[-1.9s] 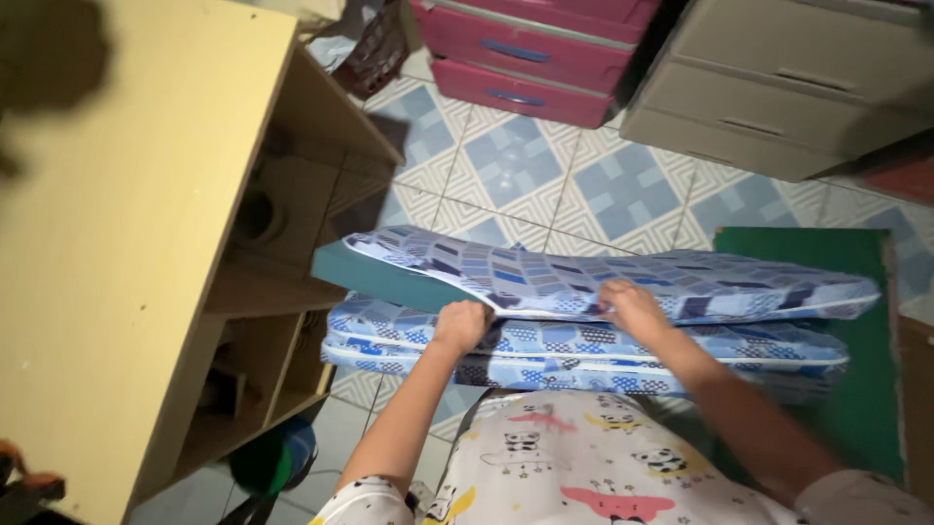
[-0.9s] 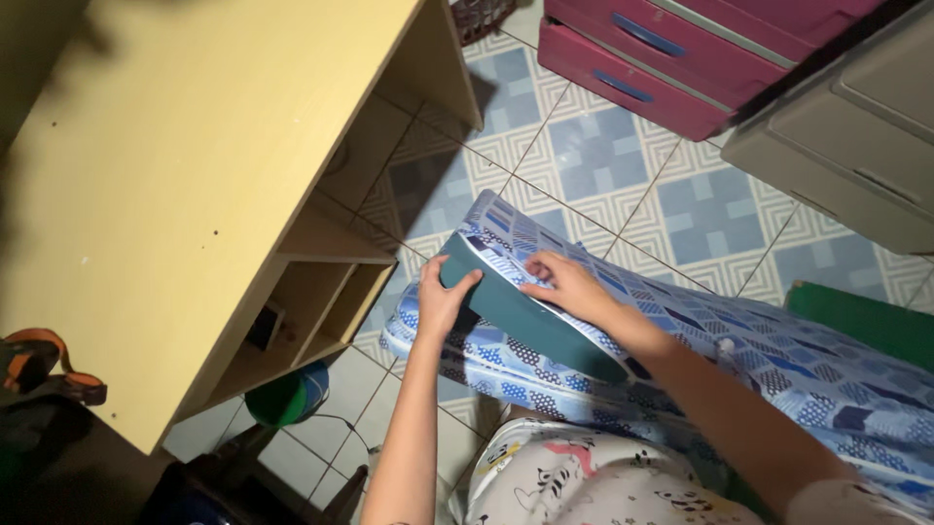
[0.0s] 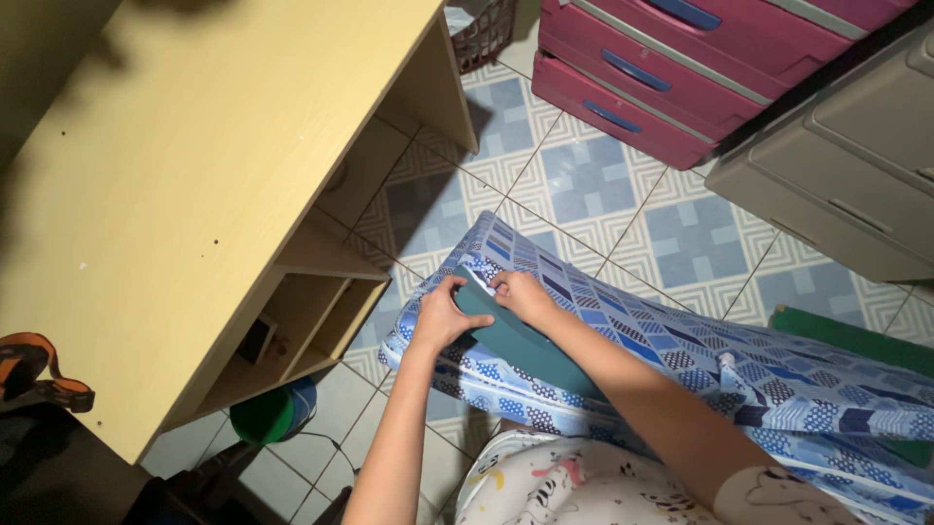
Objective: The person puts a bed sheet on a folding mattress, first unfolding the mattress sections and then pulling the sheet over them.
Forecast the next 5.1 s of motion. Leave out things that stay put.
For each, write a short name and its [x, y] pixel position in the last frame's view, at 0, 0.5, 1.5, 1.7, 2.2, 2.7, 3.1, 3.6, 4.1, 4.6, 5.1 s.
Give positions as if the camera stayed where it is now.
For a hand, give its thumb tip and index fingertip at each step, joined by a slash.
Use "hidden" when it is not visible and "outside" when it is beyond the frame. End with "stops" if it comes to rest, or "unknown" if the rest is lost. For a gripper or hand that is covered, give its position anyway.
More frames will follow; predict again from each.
folding mattress with blue patterned cover: [649, 357] [646, 358] [637, 366] [641, 369] [649, 331] [644, 347] [633, 349] [628, 324] [619, 318] [673, 349] [704, 359]
left hand: [492, 321]/[464, 282] [491, 297]/[472, 283] [518, 274]/[528, 273] [522, 277]/[520, 266] [538, 330]/[543, 317] [547, 319]/[538, 304] [547, 325]/[536, 311] [666, 322]/[642, 304] [632, 322]/[627, 318] [532, 292]/[519, 281] [532, 272]/[534, 274]
right hand: [498, 299]/[494, 288] [480, 288]/[487, 284] [581, 302]/[572, 249] [595, 305]/[589, 256] [611, 355]/[606, 325] [561, 290]/[560, 280] [550, 262]/[541, 256] [616, 253]/[624, 225] [620, 245]/[626, 230] [702, 370]/[726, 381] [674, 359]/[677, 365]

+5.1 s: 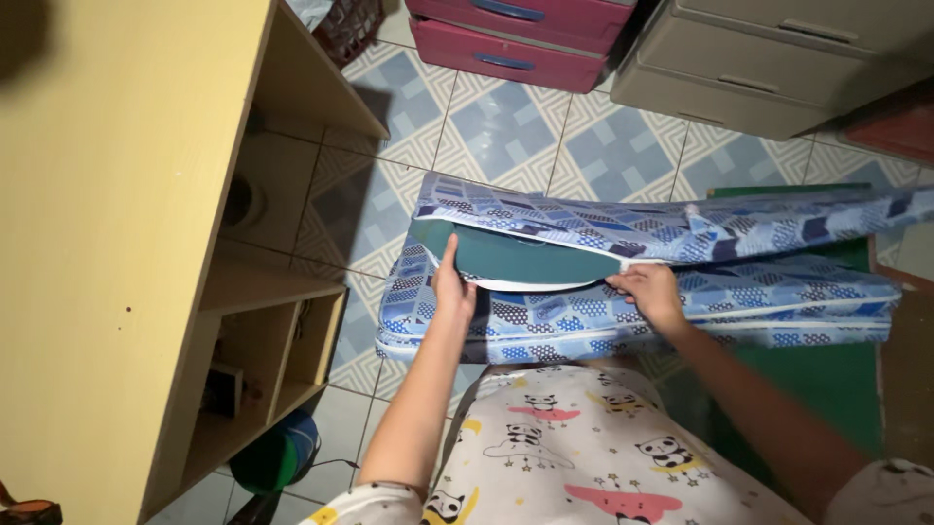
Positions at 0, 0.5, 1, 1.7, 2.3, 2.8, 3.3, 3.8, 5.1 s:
folding mattress with blue patterned cover: [635, 270] [637, 271] [635, 267] [635, 265] [640, 264] [644, 269] [636, 272] [644, 268] [605, 276]
left hand: [454, 237]/[459, 240] [444, 250]/[450, 255] [446, 244]/[451, 248] [441, 240]/[447, 245] [493, 272]/[499, 293] [513, 261]/[517, 288] [569, 285]/[565, 280] [527, 272]/[523, 275] [450, 280]/[392, 269]
right hand: [612, 279]/[617, 283] [601, 279]/[614, 296] [595, 290]/[599, 299] [597, 277]/[603, 292] [594, 279]/[599, 289] [573, 291]/[582, 294] [569, 295]/[572, 291] [585, 271]/[588, 267] [458, 271]/[459, 251]

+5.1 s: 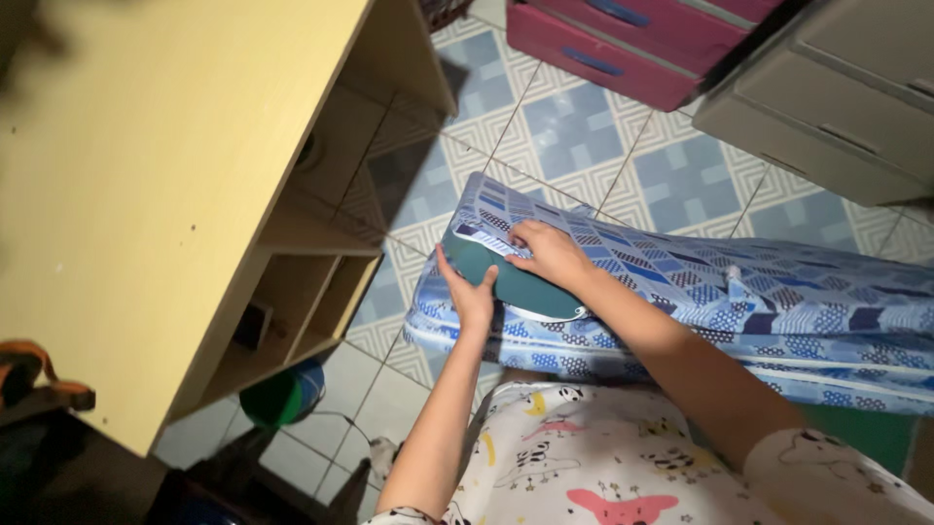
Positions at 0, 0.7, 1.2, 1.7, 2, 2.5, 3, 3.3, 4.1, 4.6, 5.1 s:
folding mattress with blue patterned cover: [657, 299] [638, 275] [627, 275] [650, 281] [660, 283] [651, 260] [664, 242] [708, 149] [868, 231] [820, 277] [736, 290]
left hand: [496, 270]/[441, 248] [536, 232]/[521, 227] [576, 220]/[558, 207] [552, 218]/[566, 211] [584, 227]/[577, 219] [433, 269]/[411, 287] [513, 208]/[456, 206] [641, 209]/[577, 135] [631, 304]/[667, 216] [566, 315]/[575, 220] [534, 309]/[525, 224]
right hand: [509, 263]/[513, 243] [543, 233]/[550, 243] [627, 249]/[629, 231] [597, 249]/[614, 232] [582, 253]/[598, 238] [602, 262]/[620, 252] [634, 238]/[657, 220] [783, 285]/[806, 264] [602, 379]/[608, 371] [724, 397]/[739, 364] [619, 391]/[611, 354]

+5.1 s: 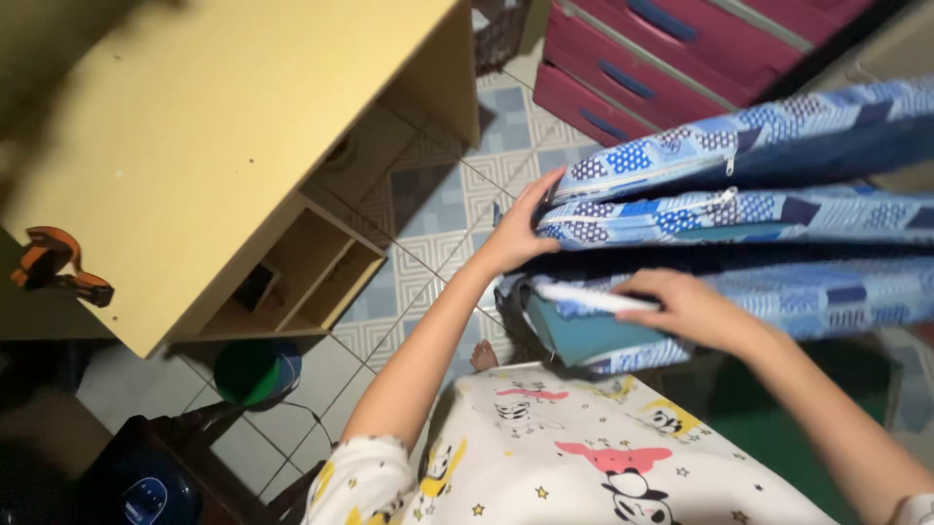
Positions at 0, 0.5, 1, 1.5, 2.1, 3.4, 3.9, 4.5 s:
folding mattress with blue patterned cover: [730, 233] [694, 172] [680, 104] [710, 10] outside outside [669, 1] [676, 7]
left hand: [558, 244]/[567, 167] [544, 326]/[568, 279] [564, 239]/[569, 205] [531, 139]/[537, 120] [520, 73]/[514, 54] [530, 61]/[526, 54] [502, 129]/[501, 116] [505, 142]/[503, 151]
right hand: [621, 317]/[617, 293] [614, 282]/[610, 275] [618, 191]/[620, 195] [585, 112]/[588, 109] [574, 60]/[574, 67] [537, 46]/[533, 39] [538, 38]/[521, 25] [545, 60]/[532, 46]

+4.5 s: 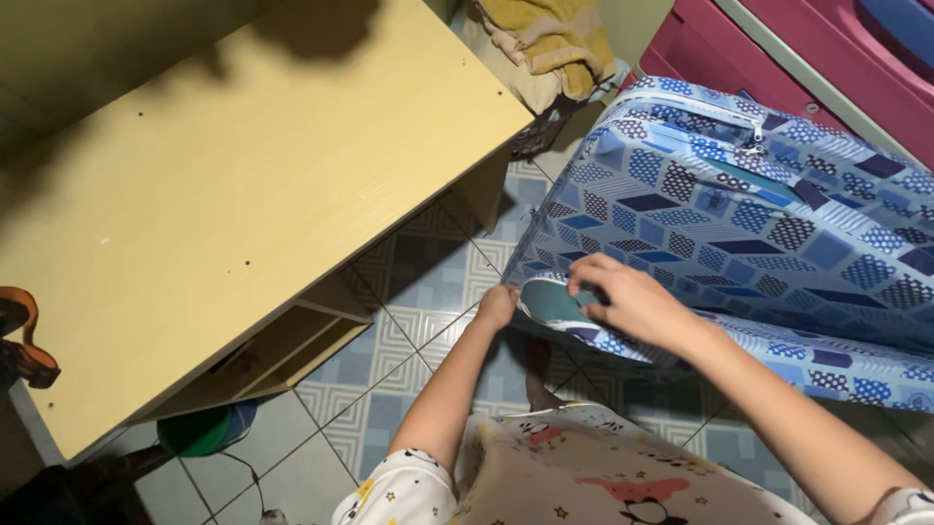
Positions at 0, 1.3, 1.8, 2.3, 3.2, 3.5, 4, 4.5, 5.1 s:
folding mattress with blue patterned cover: [730, 255] [710, 265] [709, 262] [710, 263] [735, 264] [737, 266] [740, 275] [741, 274] [736, 268]
left hand: [518, 290]/[515, 295] [544, 361]/[539, 310] [573, 342]/[566, 297] [552, 317]/[550, 282] [553, 280]/[544, 257] [564, 290]/[547, 274] [569, 275]/[561, 256] [576, 292]/[578, 288] [555, 318]/[561, 292]
right hand: [586, 314]/[575, 291] [579, 289]/[569, 267] [565, 285]/[566, 278] [576, 299]/[567, 270] [608, 319]/[612, 287] [601, 337]/[608, 313] [610, 320]/[616, 302] [603, 303]/[614, 290] [594, 312]/[597, 303]

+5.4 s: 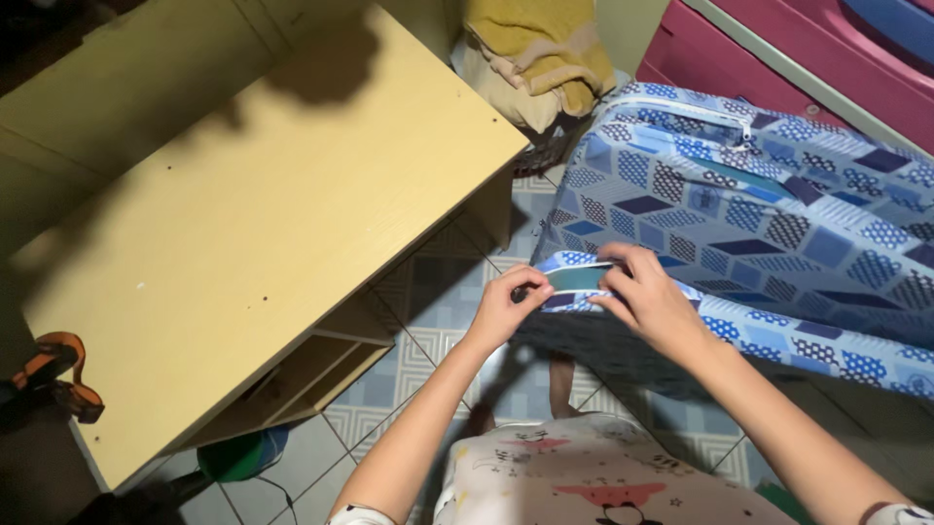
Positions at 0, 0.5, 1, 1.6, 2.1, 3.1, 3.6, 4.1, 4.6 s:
left hand: [553, 294]/[550, 290] [556, 299]/[555, 295] [553, 303]/[551, 283] [554, 306]/[542, 260] [551, 350]/[558, 297] [560, 295]/[566, 269] [546, 312]/[541, 286] [511, 294]/[515, 289] [514, 278]/[517, 288]
right hand: [596, 303]/[612, 286] [586, 313]/[596, 298] [603, 301]/[601, 288] [628, 293]/[620, 287] [601, 277]/[588, 262] [575, 268]/[580, 257] [585, 317]/[577, 280] [558, 325]/[534, 274] [556, 310]/[536, 258]

